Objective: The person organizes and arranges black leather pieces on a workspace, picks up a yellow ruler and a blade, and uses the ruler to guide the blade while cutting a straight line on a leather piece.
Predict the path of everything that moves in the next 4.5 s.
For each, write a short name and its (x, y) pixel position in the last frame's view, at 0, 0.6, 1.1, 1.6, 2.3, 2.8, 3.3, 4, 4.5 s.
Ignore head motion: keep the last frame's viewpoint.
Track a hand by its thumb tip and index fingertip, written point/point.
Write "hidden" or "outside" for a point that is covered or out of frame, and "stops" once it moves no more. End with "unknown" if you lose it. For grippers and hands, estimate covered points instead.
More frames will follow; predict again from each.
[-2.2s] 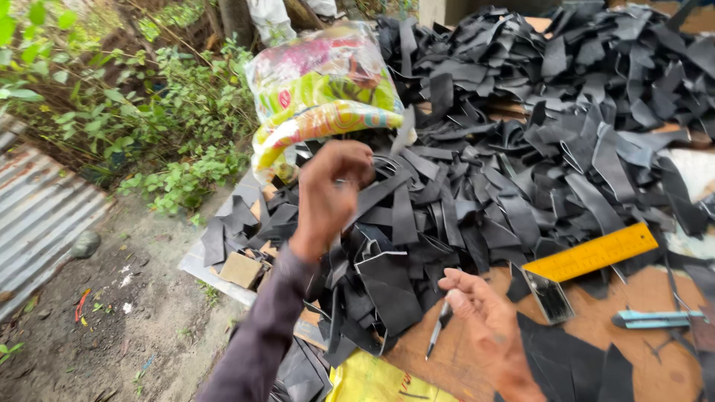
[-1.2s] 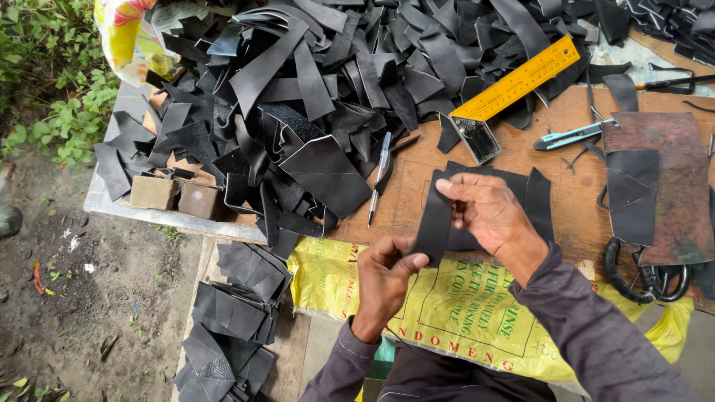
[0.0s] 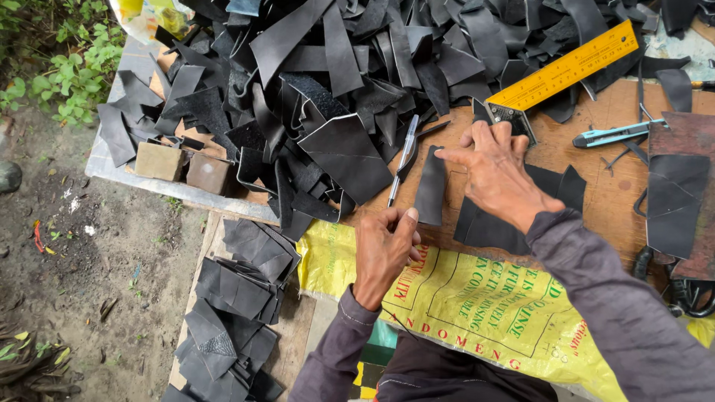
reddish-brown cutting mat: (693, 190) (693, 190) (693, 190) (693, 190) (693, 190) (693, 190) (693, 190) (693, 190) (713, 181)
black leather patchwork panel: (675, 204) (675, 204) (675, 204) (675, 204) (675, 204) (675, 204) (675, 204) (675, 204) (702, 194)
left hand: (414, 212)/(419, 226) (412, 217)/(412, 225) (413, 222)/(407, 210) (414, 213)/(426, 176) (421, 218)/(439, 162) (427, 222)/(449, 157) (431, 227)/(456, 163) (448, 261)/(462, 223) (478, 317)/(480, 296)
right hand: (475, 178)/(441, 159) (471, 168)/(442, 158) (483, 158)/(445, 158) (512, 136)/(483, 125) (582, 304)/(566, 280) (559, 334)/(551, 311) (556, 342)/(550, 318) outside (690, 229)/outside

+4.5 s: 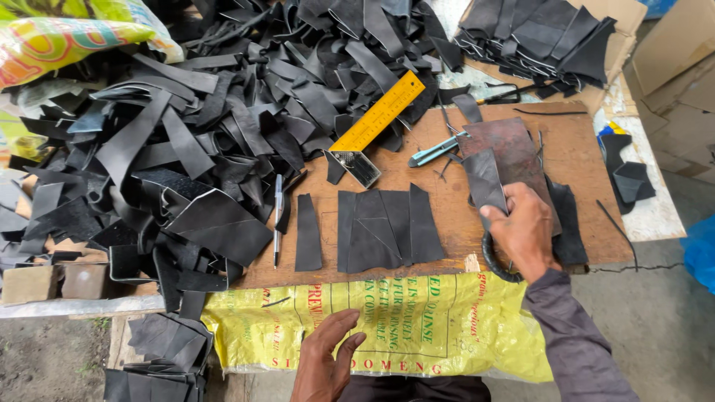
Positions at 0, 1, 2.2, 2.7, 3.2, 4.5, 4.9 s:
yellow try-square ruler: (377, 116) (377, 116) (377, 116) (377, 116) (377, 116) (445, 188) (389, 297)
light blue utility knife: (437, 150) (459, 131) (299, 308) (293, 308) (302, 300) (289, 331) (317, 353)
reddish-brown cutting mat: (514, 170) (508, 184) (566, 134) (530, 176) (539, 172) hidden (512, 168)
black leather patchwork panel: (485, 182) (484, 153) (484, 153) hidden hidden hidden hidden
left hand: (358, 335)/(355, 314) (451, 147)/(448, 146) (299, 329)/(306, 310) (290, 318)/(296, 304) (299, 303)/(306, 301) (295, 314)/(306, 322) (314, 343)/(341, 331)
right hand: (487, 209)/(503, 195) (532, 224)/(568, 197) (567, 195)/(570, 188) (556, 222)/(579, 202) (533, 209)/(582, 173) (417, 158)/(415, 142) (378, 273)/(375, 261)

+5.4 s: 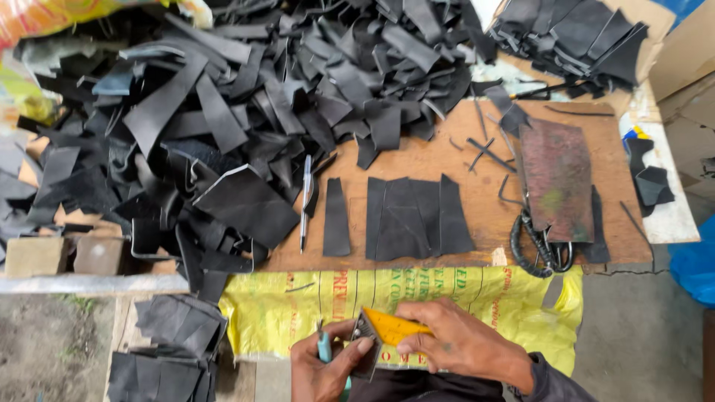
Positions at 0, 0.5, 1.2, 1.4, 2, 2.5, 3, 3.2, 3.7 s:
yellow try-square ruler: (389, 327) (387, 348) (343, 302) (345, 297) (335, 273) (342, 278) (328, 211) (343, 80) (361, 40)
light blue utility knife: (324, 346) (323, 356) (275, 362) (279, 356) (267, 339) (276, 343) (269, 292) (297, 139) (323, 76)
irregular black leather scrap: (383, 124) (383, 124) (383, 124) (370, 131) (434, 88) (436, 97) (430, 118) (436, 144) (476, 128)
left hand: (365, 344)/(356, 324) (355, 360)/(354, 347) (308, 345)/(317, 343) (312, 339)/(320, 337) (301, 321)/(311, 320) (310, 324)/(318, 319) (302, 271)/(311, 271) (322, 127)/(330, 125) (338, 81)/(338, 81)
right hand: (398, 347)/(406, 340) (419, 336)/(414, 323) (384, 137)/(390, 127) (377, 149)/(387, 130) (441, 101)/(438, 92) (443, 106)/(446, 93) (446, 131)/(444, 101) (449, 151)/(449, 127) (498, 131)/(490, 105)

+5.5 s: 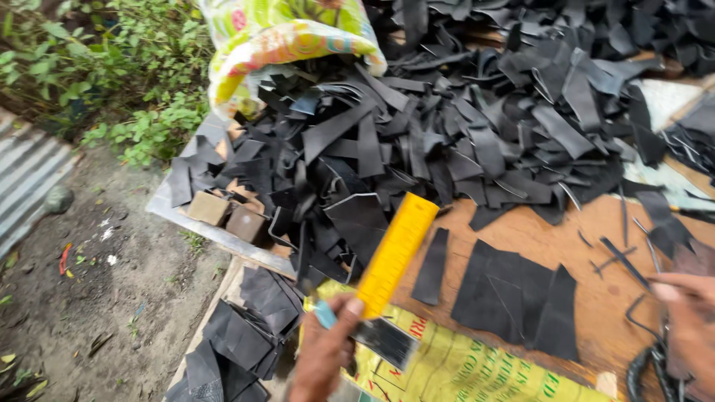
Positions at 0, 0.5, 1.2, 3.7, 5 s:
yellow try-square ruler: (393, 257) (395, 265) (384, 283) (442, 320) hidden
light blue utility knife: (324, 314) (332, 324) (322, 340) hidden hidden
tapered black leather strip: (369, 147) (369, 147) (343, 117) hidden (373, 114)
left hand: (356, 302)/(363, 298) (358, 310)/(372, 305) (347, 324)/(362, 321) (381, 361)/(386, 360) unknown
right hand: (615, 278)/(617, 264) (454, 159)/(455, 151) (355, 92)/(360, 84) (282, 141)/(274, 124) (327, 141)/(311, 135)

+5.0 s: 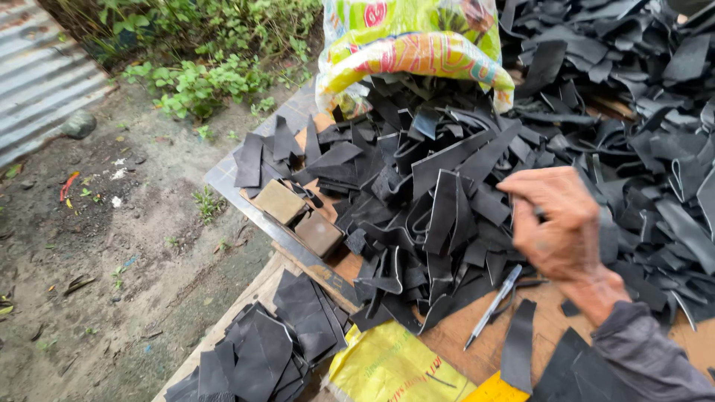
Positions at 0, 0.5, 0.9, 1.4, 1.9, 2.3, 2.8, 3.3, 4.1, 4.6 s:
narrow black leather strip: (518, 346) (518, 346) (518, 346) (518, 346) (518, 346) (518, 346) (518, 346) (518, 346) (518, 346) (503, 333)
long pointed black leather piece: (445, 162) (445, 162) (458, 173) (681, 286) (623, 353) (627, 357) (626, 367) outside outside outside
yellow try-square ruler: hidden hidden hidden outside outside outside outside (432, 393) (432, 394) (427, 389)
right hand: (509, 199)/(499, 187) (510, 167)/(519, 133) (486, 174)/(483, 153) (683, 274)/(686, 263) (630, 354)/(627, 326) (628, 353)/(625, 328) (617, 358)/(613, 340) outside/(570, 390) outside/(563, 390) (516, 396)/(514, 369)

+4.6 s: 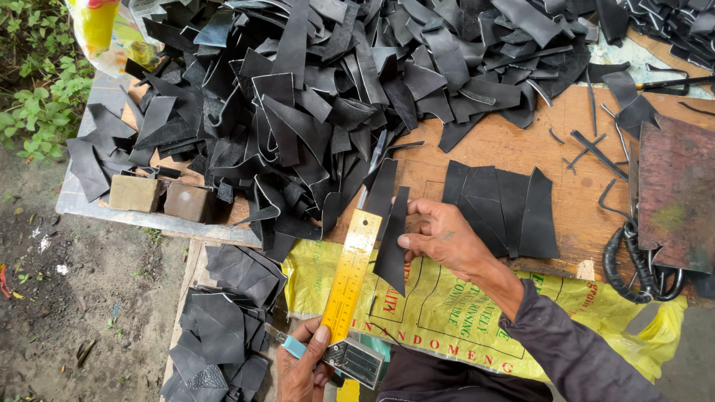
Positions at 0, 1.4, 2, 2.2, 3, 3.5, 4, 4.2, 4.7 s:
narrow black leather strip: (381, 192) (370, 192) (370, 192) (370, 192) (384, 172) (379, 176) (408, 152) (421, 141) (430, 199)
long pointed black leather piece: (393, 243) (388, 208) (394, 195) stops
yellow try-square ruler: (350, 278) (347, 276) (338, 275) (330, 274) (323, 273) (321, 275) (321, 274) (320, 271) (326, 273)
light blue utility knife: (293, 346) (290, 345) (285, 345) (279, 348) (272, 346) (273, 350) (271, 349) (272, 347) (277, 349)
left hand: (323, 328)/(331, 322) (319, 329)/(328, 321) (313, 327)/(320, 319) (306, 327)/(313, 320) stops
right hand: (399, 239)/(394, 218) (418, 196)/(413, 159) (417, 201)/(412, 186) (406, 222)/(404, 198) (349, 224)/(319, 221) (337, 240)/(307, 226) (367, 194)/(353, 196) (435, 110)/(429, 100) (442, 162)/(440, 154)

